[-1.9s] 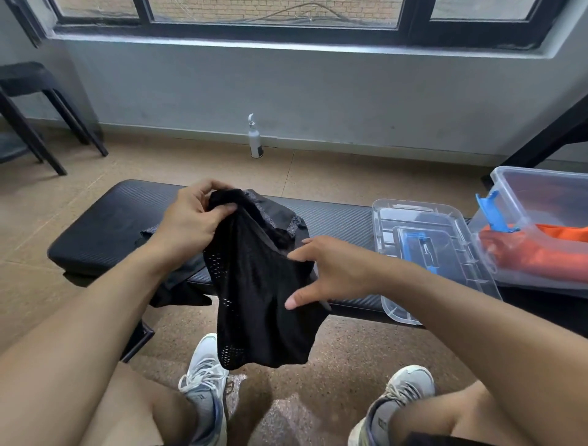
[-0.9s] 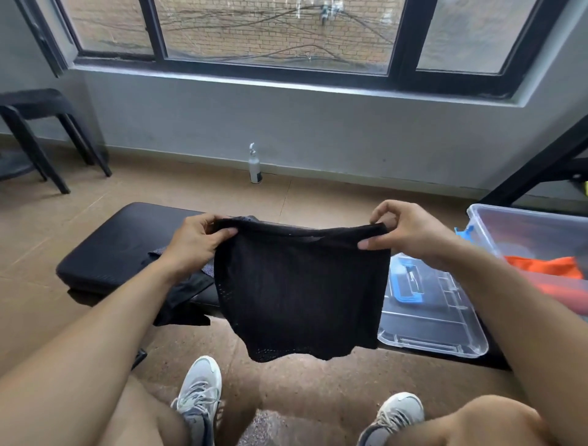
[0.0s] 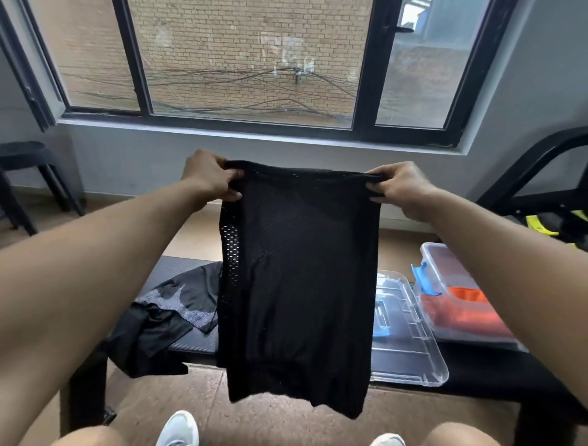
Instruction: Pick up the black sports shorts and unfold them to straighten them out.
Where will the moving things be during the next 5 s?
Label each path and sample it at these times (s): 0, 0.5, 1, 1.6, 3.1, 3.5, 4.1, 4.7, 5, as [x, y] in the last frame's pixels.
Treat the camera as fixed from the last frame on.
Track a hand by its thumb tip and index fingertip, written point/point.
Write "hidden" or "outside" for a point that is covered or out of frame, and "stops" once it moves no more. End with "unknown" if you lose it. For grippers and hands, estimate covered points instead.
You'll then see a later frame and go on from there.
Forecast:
black mesh sports shorts: [300, 285] [295, 267] [294, 293] [295, 298] [303, 316] [301, 307] [305, 303] [293, 288] [300, 305]
left hand: [242, 175]/[240, 173] [246, 206]/[244, 205] [235, 310]/[235, 306] [238, 330]/[232, 325] [275, 320]/[282, 301] [304, 364]/[293, 335] [264, 318]/[269, 319] [244, 249]/[253, 244] [259, 326]/[266, 320]
right hand: [365, 186]/[361, 180] [350, 206]/[344, 199] [352, 306]/[339, 301] [347, 328]/[348, 329] [351, 297]/[348, 299] [347, 281]/[337, 279] [354, 282]/[341, 275] [343, 262]/[343, 245] [340, 315]/[345, 296]

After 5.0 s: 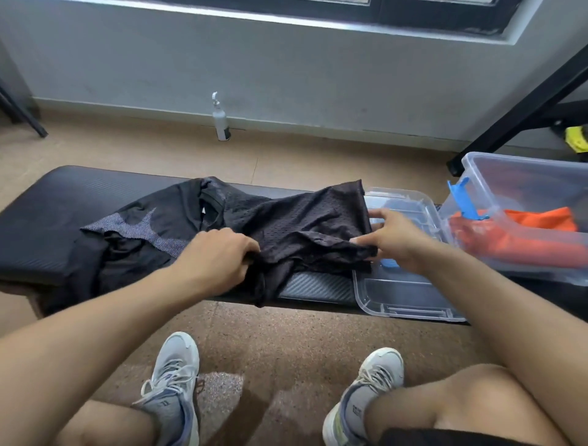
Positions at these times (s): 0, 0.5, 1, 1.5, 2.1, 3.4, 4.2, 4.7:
black mesh sports shorts: [301, 232] [304, 230] [308, 236] [297, 233] [285, 222] [306, 274] [284, 280] [268, 278]
left hand: [250, 257]/[260, 250] [267, 294]/[262, 275] [250, 261]/[262, 258] [256, 274]/[254, 251] [220, 226]/[229, 222] [251, 219]/[242, 227] [281, 214]/[271, 200] [289, 221]/[273, 191]
right hand: [351, 243]/[357, 221] [354, 236]/[354, 233] [372, 242]/[361, 227] [331, 277]/[320, 240] [352, 217]/[346, 217] [372, 224]/[350, 220] [291, 220]/[295, 197] [300, 229]/[293, 180]

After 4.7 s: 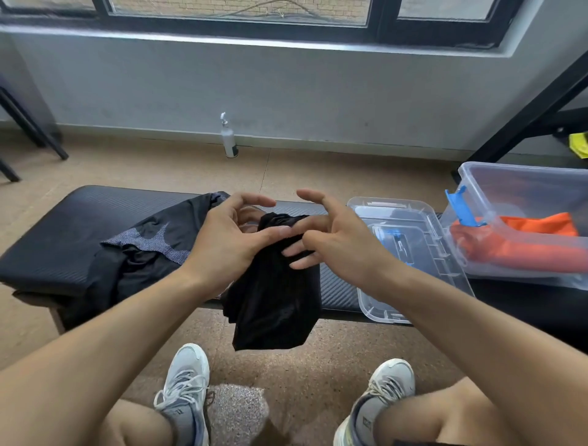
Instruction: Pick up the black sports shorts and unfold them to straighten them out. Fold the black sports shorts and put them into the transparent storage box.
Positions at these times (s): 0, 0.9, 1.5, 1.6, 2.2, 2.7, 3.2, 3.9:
black mesh sports shorts: [274, 285] [311, 255] [346, 259] [338, 265] [311, 282] [314, 281] [351, 263] [571, 176]
left hand: [292, 231]/[277, 204] [273, 196]/[256, 175] [320, 281]/[318, 250] [316, 270]/[318, 247] [296, 251]/[290, 229] [284, 276]/[280, 229] [340, 253]/[341, 240] [515, 161]/[502, 141]
right hand: [303, 239]/[296, 194] [326, 204]/[322, 198] [354, 221]/[356, 203] [341, 230]/[337, 214] [301, 264]/[304, 255] [329, 290]/[352, 285] [360, 251]/[357, 231] outside/[587, 164]

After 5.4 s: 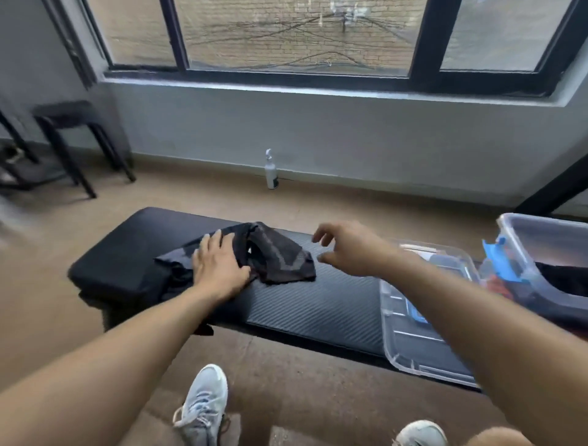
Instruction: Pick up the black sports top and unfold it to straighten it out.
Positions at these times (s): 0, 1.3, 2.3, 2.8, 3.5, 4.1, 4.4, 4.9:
black sports top with grey pattern: [243, 257] [282, 292] [294, 331] [295, 337] [260, 317] [290, 324] [281, 325] [279, 305]
left hand: [248, 266]/[229, 235] [238, 225]/[234, 234] [303, 243]/[302, 260] [306, 249]/[305, 261] [204, 205]/[212, 218] [295, 238]/[302, 245] [279, 232]/[276, 230] [226, 209]/[222, 213]
right hand: [316, 257]/[313, 241] [361, 231]/[352, 240] [314, 260]/[319, 256] [306, 257]/[304, 261] [318, 301]/[304, 293] [296, 250]/[296, 249] [295, 267]/[294, 258] [348, 286]/[330, 279]

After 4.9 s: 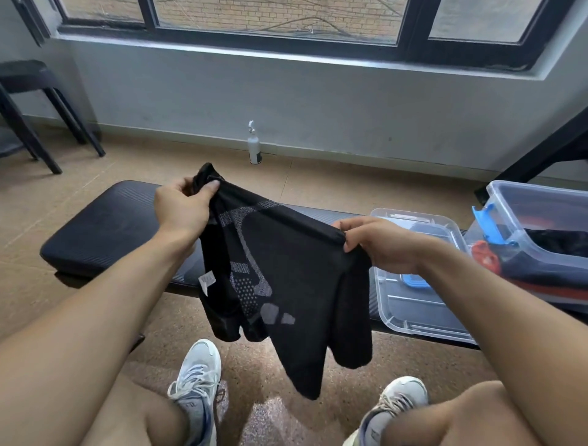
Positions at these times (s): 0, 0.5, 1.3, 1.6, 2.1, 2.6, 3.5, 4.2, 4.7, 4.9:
black sports top with grey pattern: [285, 271] [282, 272] [287, 280] [300, 294] [300, 295] [260, 287] [287, 271] [323, 227] [306, 123] [286, 237]
left hand: [217, 178]/[213, 182] [186, 174]/[179, 182] [284, 192]/[288, 198] [302, 204]/[301, 205] [294, 215]/[298, 222] [211, 170]/[216, 176] [210, 186]/[215, 191] [230, 100]/[235, 109] [169, 86]/[180, 96] [185, 232]/[184, 242]
right hand: [348, 254]/[329, 247] [366, 247]/[367, 257] [286, 203]/[293, 204] [290, 201]/[304, 206] [297, 217]/[306, 226] [307, 284]/[330, 285] [363, 236]/[370, 228] [405, 99]/[405, 102] [417, 89]/[407, 82] [369, 249]/[363, 251]

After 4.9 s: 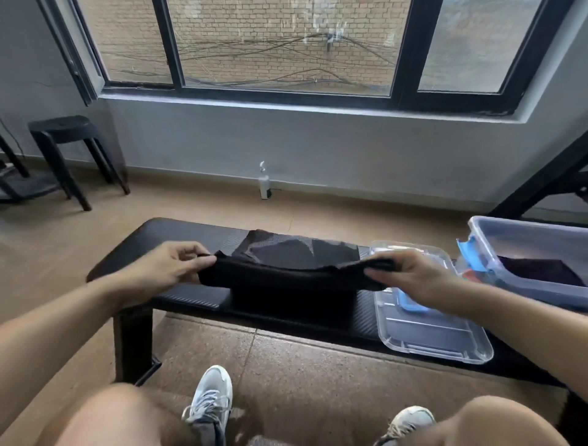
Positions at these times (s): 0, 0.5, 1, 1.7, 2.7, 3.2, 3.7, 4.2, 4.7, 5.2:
black sports top with grey pattern: [296, 265] [288, 306] [290, 284] [292, 287] [296, 262] [296, 280] [298, 283] [299, 283] [329, 279] [307, 286]
left hand: [215, 261]/[213, 269] [213, 303]/[210, 309] [240, 236]/[239, 242] [245, 237]/[242, 240] [253, 239]/[250, 229] [238, 281]/[241, 276] [233, 267]/[248, 277] [301, 298]/[293, 268] [319, 303]/[320, 280] [266, 255]/[266, 258]
right hand: [364, 275]/[359, 276] [348, 317]/[345, 324] [345, 250]/[349, 255] [349, 253]/[348, 245] [343, 234]/[346, 231] [356, 286]/[353, 280] [340, 275]/[346, 270] [339, 288]/[357, 270] [377, 249]/[379, 233] [299, 252]/[304, 230]

